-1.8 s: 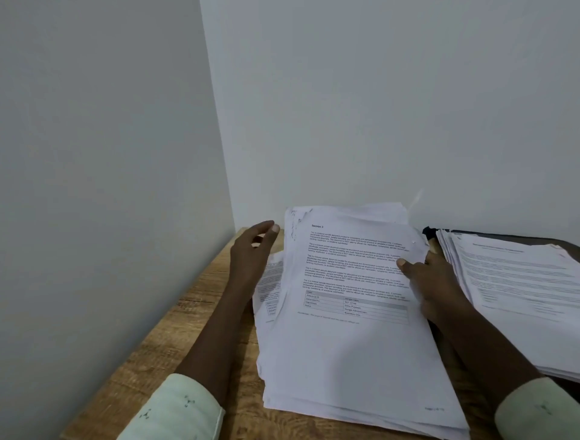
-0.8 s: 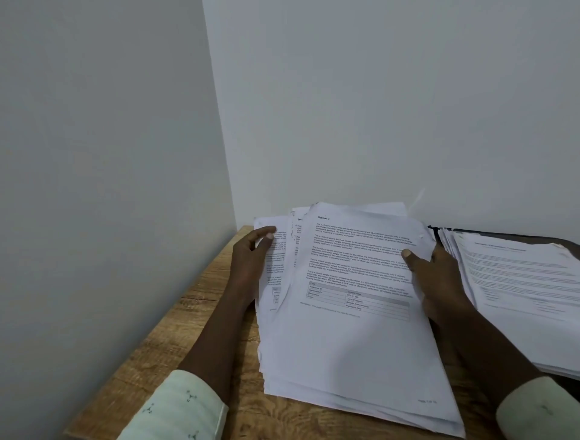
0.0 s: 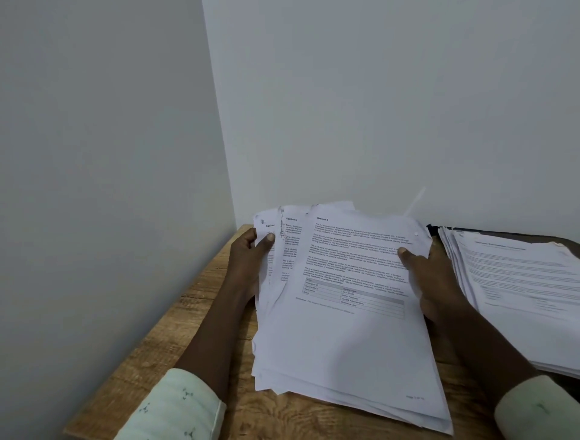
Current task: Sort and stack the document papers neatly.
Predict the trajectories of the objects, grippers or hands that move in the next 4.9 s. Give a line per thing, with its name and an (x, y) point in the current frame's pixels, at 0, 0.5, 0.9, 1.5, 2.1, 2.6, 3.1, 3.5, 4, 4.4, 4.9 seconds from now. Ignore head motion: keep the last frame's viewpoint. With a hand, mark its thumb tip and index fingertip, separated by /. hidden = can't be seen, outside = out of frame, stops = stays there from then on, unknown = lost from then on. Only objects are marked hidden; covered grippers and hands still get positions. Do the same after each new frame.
thick stack of printed papers: (352, 310) (356, 315) (354, 300) (382, 338) (411, 408) stops
thin bunch of printed papers: (275, 263) (271, 269) (280, 261) (281, 294) (278, 155) (340, 199) (339, 202) (364, 212) (372, 220) (375, 244) (370, 227)
left hand: (276, 238)/(278, 233) (260, 236)/(257, 225) (274, 241)/(263, 226) (266, 256)/(259, 248) (238, 128)/(229, 97) (287, 162)/(285, 141) (285, 163)/(281, 143) (300, 156)/(306, 145) (302, 180)/(299, 163) (296, 175)/(304, 177) (259, 193)/(267, 192)
right hand: (399, 248)/(404, 237) (398, 252)/(410, 233) (414, 242)/(429, 232) (404, 277)/(430, 235) (377, 188)/(394, 166) (401, 176)/(398, 169) (398, 173)/(393, 166) (426, 170)/(428, 168) (455, 168)/(454, 159) (421, 191)/(428, 180) (498, 170)/(501, 172)

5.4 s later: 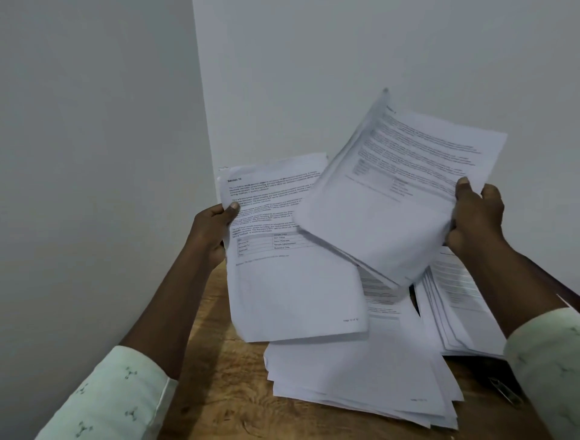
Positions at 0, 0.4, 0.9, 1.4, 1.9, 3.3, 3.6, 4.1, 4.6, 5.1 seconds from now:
thin bunch of printed papers: (340, 222) (338, 228) (346, 245) (346, 275) (344, 268) (321, 313) (326, 299) stops
paper stack with transcript title page: (458, 304) (458, 304) (458, 304) (458, 304) (458, 304) (458, 304) (458, 304) (514, 303) (513, 257) (472, 183)
left hand: (239, 207)/(244, 208) (240, 209)/(246, 208) (251, 210)/(260, 211) (306, 245)/(307, 236) (299, 245)/(302, 233) (284, 281)/(258, 247) (277, 271)/(255, 229) (450, 261)/(415, 264) (431, 245)/(426, 230) (369, 175)/(370, 162)
right hand: (461, 175)/(461, 182) (435, 178)/(442, 176) (395, 199)/(396, 190) (379, 237)/(374, 231) (376, 233)/(383, 226) (385, 330)/(378, 306) (399, 284)/(394, 275) (516, 289)/(528, 266) (512, 245)/(505, 246) (446, 181)/(441, 171)

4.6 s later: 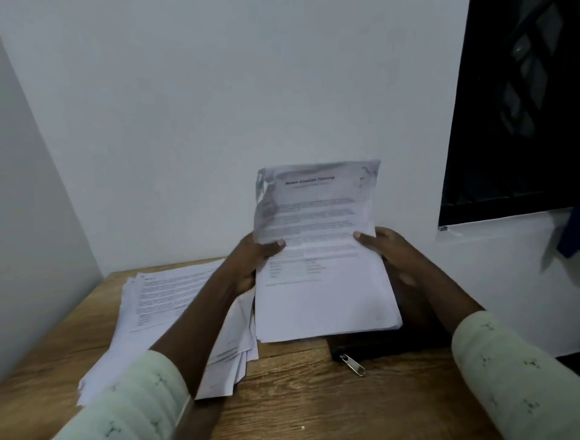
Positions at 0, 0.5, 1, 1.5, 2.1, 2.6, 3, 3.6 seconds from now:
paper stack with transcript title page: (322, 254) (242, 203) (236, 225) (209, 218) (198, 210) (201, 249) (180, 226) (166, 238)
left hand: (290, 248)/(291, 234) (212, 193)/(213, 180) (217, 238)/(217, 224) (185, 225)/(190, 208) (171, 213)/(176, 201) (177, 237)/(177, 225) (160, 232)/(161, 221) (133, 233)/(137, 223)
right hand: (353, 235)/(355, 235) (281, 190)/(274, 181) (262, 199)/(263, 195) (260, 194)/(248, 192) (245, 210)/(241, 196) (235, 225)/(235, 213) (240, 212)/(233, 210) (228, 233)/(228, 235)

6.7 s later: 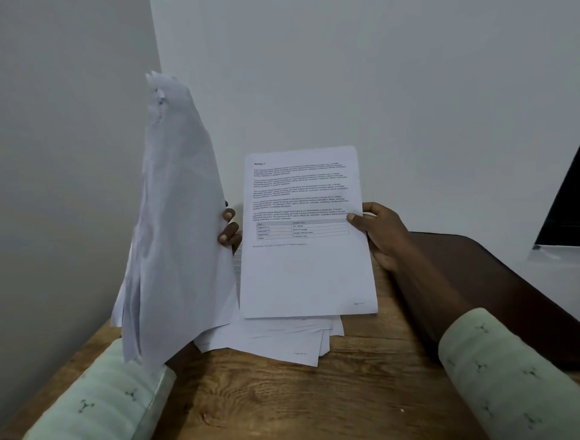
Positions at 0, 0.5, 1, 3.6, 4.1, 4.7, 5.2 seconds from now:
paper stack with transcript title page: hidden hidden (271, 239) hidden hidden (281, 248) (277, 290)
printed sheet with table: (305, 231) (310, 235) (378, 309) stops
right hand: (346, 217)/(348, 212) (347, 220)/(350, 215) (355, 201)/(340, 222) (344, 210)/(337, 198) (346, 209)/(339, 196) (343, 210)/(335, 203) (356, 267)/(371, 268)

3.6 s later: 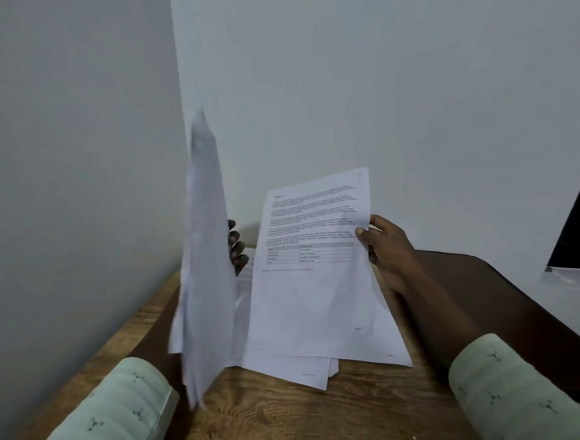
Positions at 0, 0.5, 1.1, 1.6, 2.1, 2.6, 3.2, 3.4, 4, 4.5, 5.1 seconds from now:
thick stack of printed papers: (285, 368) (285, 368) (285, 368) (285, 368) (285, 368) (285, 368) (285, 368) (285, 368) (285, 368) (285, 368) (239, 325)
paper stack with transcript title page: hidden hidden (296, 263) (292, 305) (328, 300) (372, 277) (333, 257) (332, 225) (334, 225) (275, 213) (166, 188)
right hand: (355, 228)/(348, 217) (357, 228)/(349, 215) (353, 228)/(346, 222) (365, 286)/(380, 287) (352, 283)/(353, 272) (387, 249)/(393, 238) (357, 246)/(354, 241) (363, 220)/(362, 211) (348, 211)/(352, 204) (317, 217)/(324, 212) (204, 304)/(209, 295)

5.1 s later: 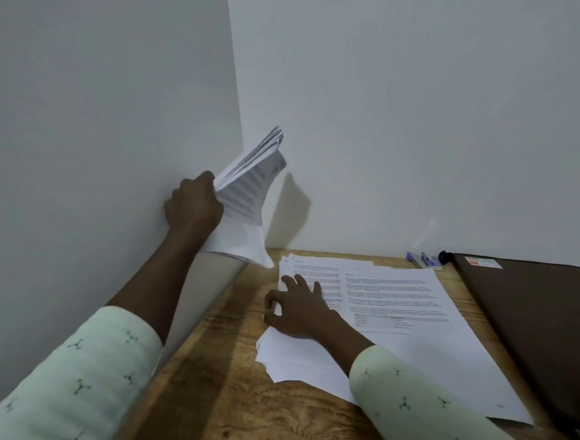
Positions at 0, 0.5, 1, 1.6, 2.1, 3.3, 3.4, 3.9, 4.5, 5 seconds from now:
thick stack of printed papers: (313, 345) (364, 356) (381, 338) (424, 349) (464, 244) (387, 282) (377, 280) (363, 292) (388, 297) (361, 289)
paper stack with transcript title page: (243, 204) (270, 278) (290, 297) stops
printed sheet with table: hidden hidden hidden hidden hidden (484, 282) (479, 287) (447, 332) (513, 374) (513, 374)
left hand: (204, 201)/(206, 190) (236, 287)/(226, 280) (280, 264)/(270, 242) (370, 295)/(364, 286) (363, 218)/(360, 195) (331, 277)/(332, 254) (322, 273)/(322, 251) (305, 280)/(315, 261) (328, 284)/(334, 265) (302, 272)/(306, 253)
right hand: (266, 313)/(270, 303) (313, 311)/(317, 303) (429, 294)/(436, 284) (408, 315)/(419, 298) (441, 232)/(434, 222) (458, 248)/(457, 255) (471, 261)/(467, 255) (464, 292)/(454, 286) (415, 266)/(397, 268) (444, 269)/(439, 262)

